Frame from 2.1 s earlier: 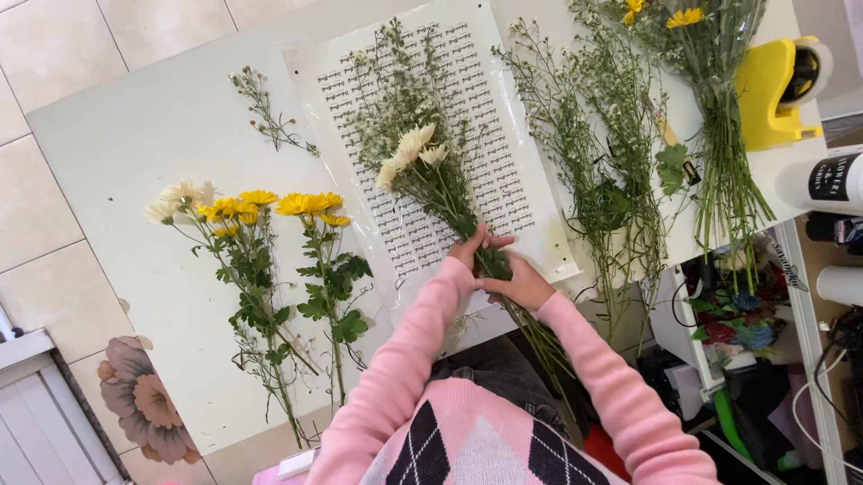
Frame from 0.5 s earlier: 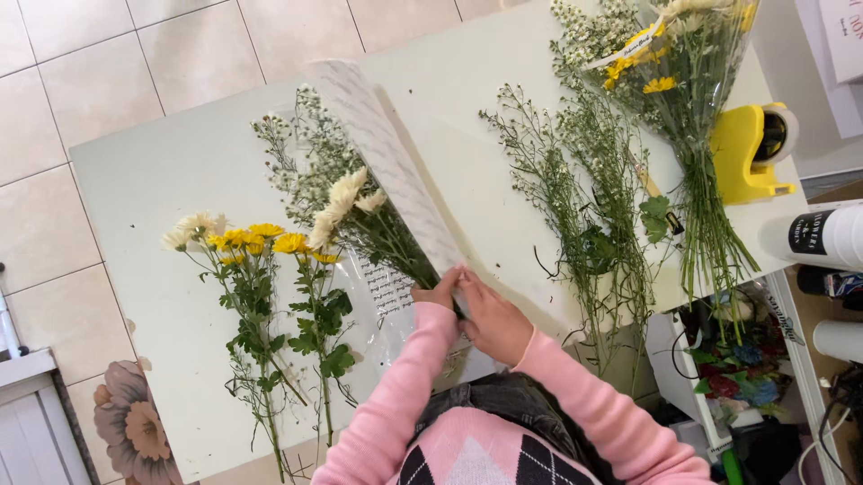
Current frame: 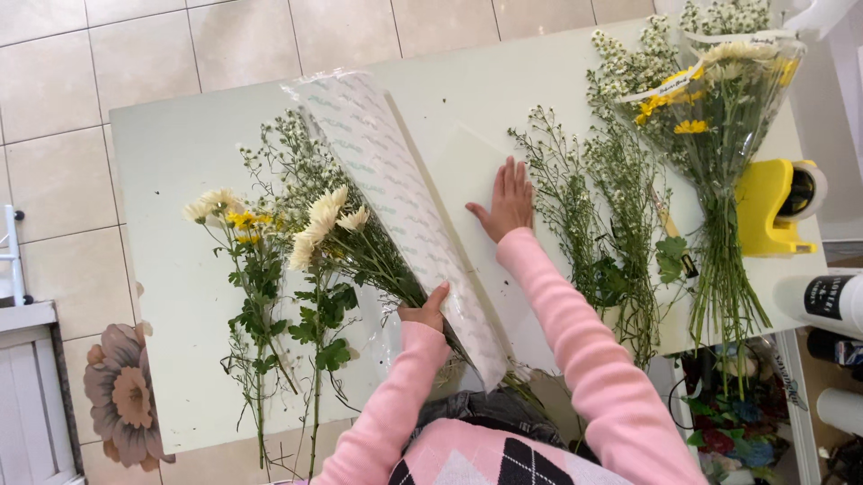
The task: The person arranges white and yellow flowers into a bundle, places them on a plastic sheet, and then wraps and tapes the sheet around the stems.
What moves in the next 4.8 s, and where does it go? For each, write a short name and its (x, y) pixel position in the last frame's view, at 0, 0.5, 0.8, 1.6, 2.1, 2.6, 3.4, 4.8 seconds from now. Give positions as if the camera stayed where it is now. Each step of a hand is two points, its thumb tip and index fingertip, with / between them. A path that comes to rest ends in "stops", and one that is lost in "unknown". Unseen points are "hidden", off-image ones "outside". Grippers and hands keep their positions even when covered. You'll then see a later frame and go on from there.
white flower bouquet with green sprigs: (367, 249) (360, 247) (368, 240) (368, 284) (326, 348) (328, 329) (463, 199) (466, 220)
printed white sheet in plastic: (411, 222) (408, 221) (406, 216) (429, 208) stops
clear plastic wrap with white trim: (488, 222) (480, 220) (514, 197) (643, 262) (448, 238) (436, 219) (455, 228) (455, 228)
left hand: (447, 286)/(415, 303) (443, 281)/(412, 299) (447, 275)/(413, 294) (434, 308)/(442, 340) (399, 363)/(420, 400) (402, 342)/(424, 379) (501, 246)/(500, 288) (433, 295)/(445, 269)
right hand: (464, 207)/(500, 170) (466, 194)/(474, 188) (536, 166)/(553, 146) (638, 310)/(651, 298) (475, 203)/(512, 177) (441, 214)/(483, 168) (492, 326)/(478, 310) (481, 300)/(475, 315)

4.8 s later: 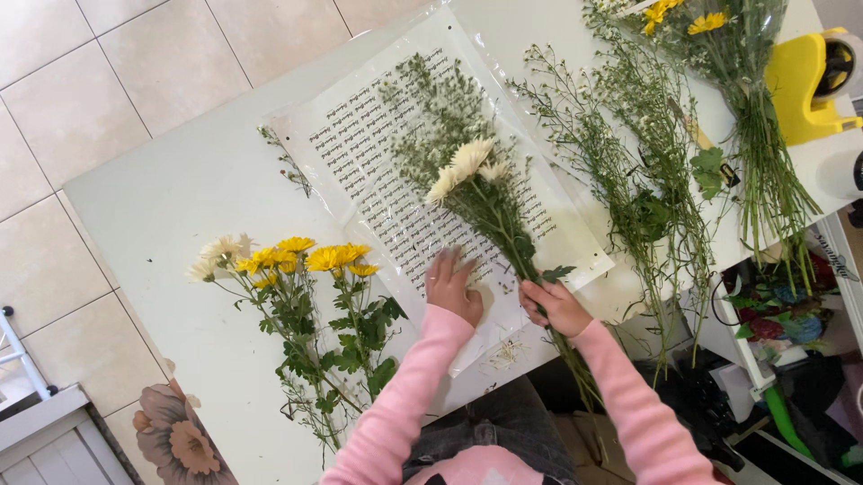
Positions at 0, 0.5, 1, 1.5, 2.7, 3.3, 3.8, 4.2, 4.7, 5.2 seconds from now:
white flower bouquet with green sprigs: (485, 202) (479, 195) (470, 203) (469, 203) (471, 204) (470, 209) (472, 204) stops
clear plastic wrap with white trim: (479, 209) (479, 209) (479, 209) (475, 212) (470, 209) (471, 216) (474, 207) (467, 206) (470, 188) (477, 187)
left hand: (472, 291)/(476, 259) (492, 269)/(466, 234) (424, 239)/(387, 212) (404, 230)/(381, 206) (490, 274)/(468, 246) (502, 277)/(474, 255) (508, 257)/(473, 235) (507, 260)/(490, 254) (505, 260)/(498, 234) (505, 260)/(496, 233)
right hand: (525, 282)/(524, 300) (516, 270)/(515, 286) (500, 269)/(502, 264) (502, 266)/(508, 262) (502, 271)/(509, 263) (504, 274)/(509, 260) (511, 283)/(509, 261) (434, 180)/(435, 180) (499, 139)/(499, 135) (571, 156)/(580, 146)

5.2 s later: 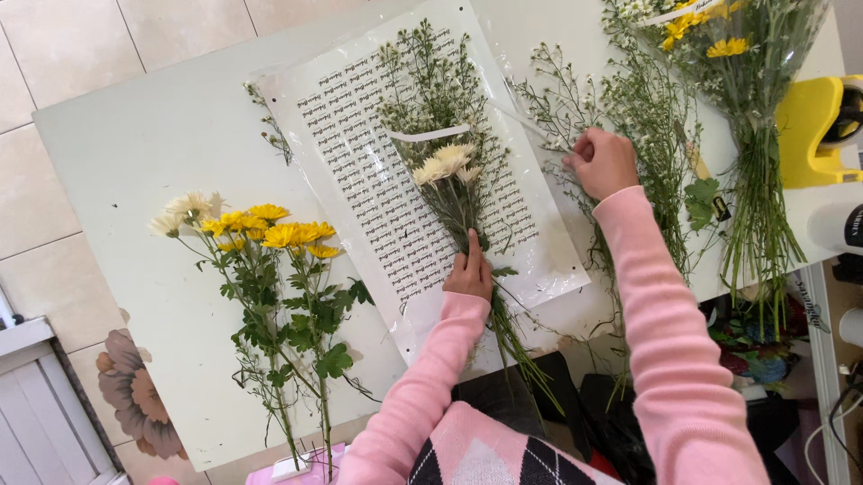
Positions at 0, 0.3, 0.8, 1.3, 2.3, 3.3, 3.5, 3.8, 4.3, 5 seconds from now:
clear plastic wrap with white trim: (465, 182) (468, 184) (465, 187) (466, 188) (461, 186) (444, 185) (443, 184) (446, 185) (455, 182) (456, 178)
left hand: (481, 261)/(476, 233) (482, 260)/(476, 232) (481, 260)/(474, 234) (489, 265)/(468, 234) (477, 269)/(464, 230) (475, 267)/(466, 229) (477, 267)/(465, 232) (500, 273)/(470, 260) (481, 266)/(476, 262) (481, 260)/(475, 250)
right hand: (565, 166)/(576, 156) (580, 163)/(589, 142) (557, 182)/(570, 185) (538, 194)/(569, 165) (530, 195)/(525, 152) (447, 142)/(441, 144) (441, 145)/(437, 130) (443, 140)/(436, 141) (450, 138)/(444, 138) (447, 136)/(445, 132)

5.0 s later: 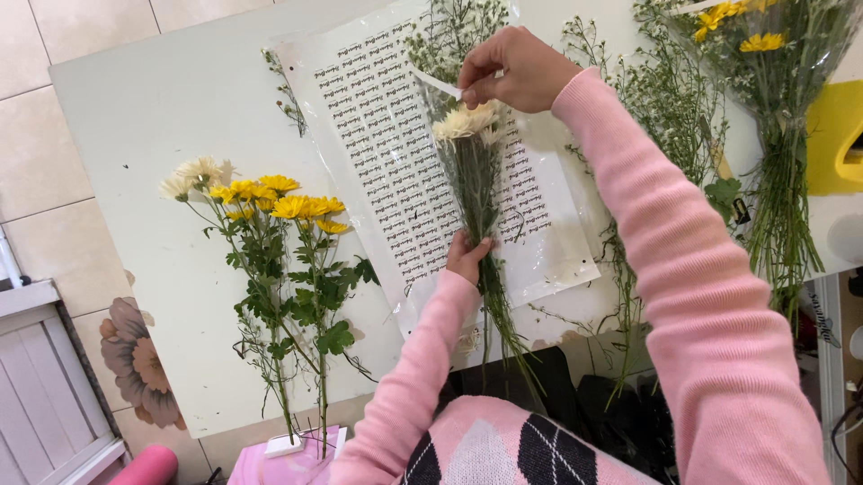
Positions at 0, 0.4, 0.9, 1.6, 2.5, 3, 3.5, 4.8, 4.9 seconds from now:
left hand: (489, 240)/(484, 230) (499, 237)/(510, 246) (492, 234)/(505, 238) (519, 234)/(512, 248) (509, 232)/(488, 228) (490, 228)/(490, 227) (488, 226)/(485, 229) (489, 226)/(470, 225) (489, 227)/(470, 224)
right hand: (465, 102)/(463, 97) (470, 101)/(469, 101) (471, 90)/(468, 92) (462, 91)/(458, 91) (466, 84)/(462, 84) (467, 84)/(465, 83) (455, 86)/(452, 83) (517, 166)/(522, 161) (506, 210)/(510, 204)

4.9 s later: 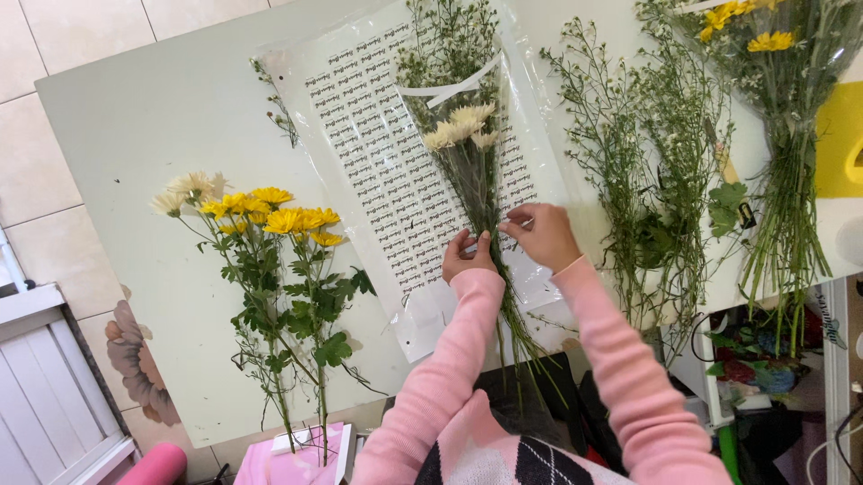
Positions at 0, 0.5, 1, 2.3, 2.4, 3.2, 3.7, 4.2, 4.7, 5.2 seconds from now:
clear plastic wrap with white trim: (464, 148) (461, 147) (463, 144) (448, 153) stops
right hand: (504, 221)/(507, 215) (494, 237)/(500, 232) (492, 234)/(490, 232) (492, 236)/(493, 229) (493, 237)/(495, 229) (495, 237)/(505, 230) (493, 238)/(504, 231) (494, 242)/(502, 237) (496, 240)/(503, 233) (497, 234)/(510, 226)

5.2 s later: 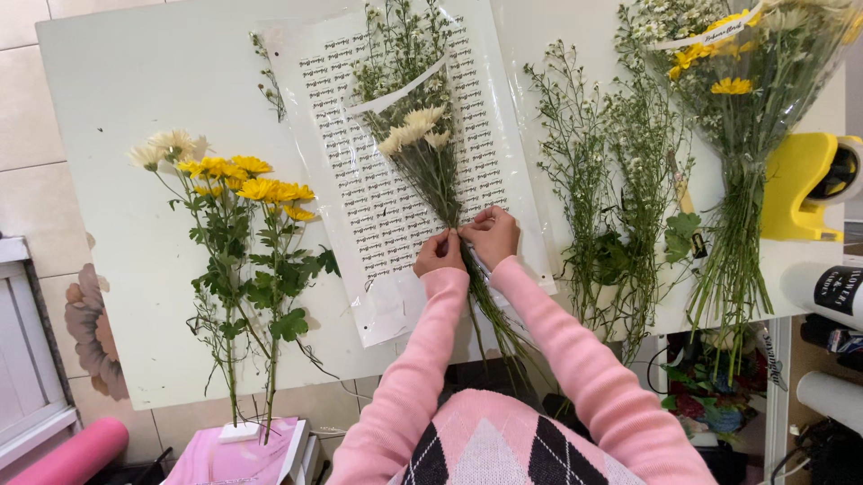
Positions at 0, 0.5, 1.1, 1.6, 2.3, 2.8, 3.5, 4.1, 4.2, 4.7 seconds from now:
right hand: (463, 230)/(477, 224) (470, 230)/(468, 216) (467, 226)/(467, 206) (434, 123)/(431, 93) (444, 83)/(454, 82) (427, 84)/(437, 82) (426, 88)/(434, 83) (414, 86)/(424, 79) stops

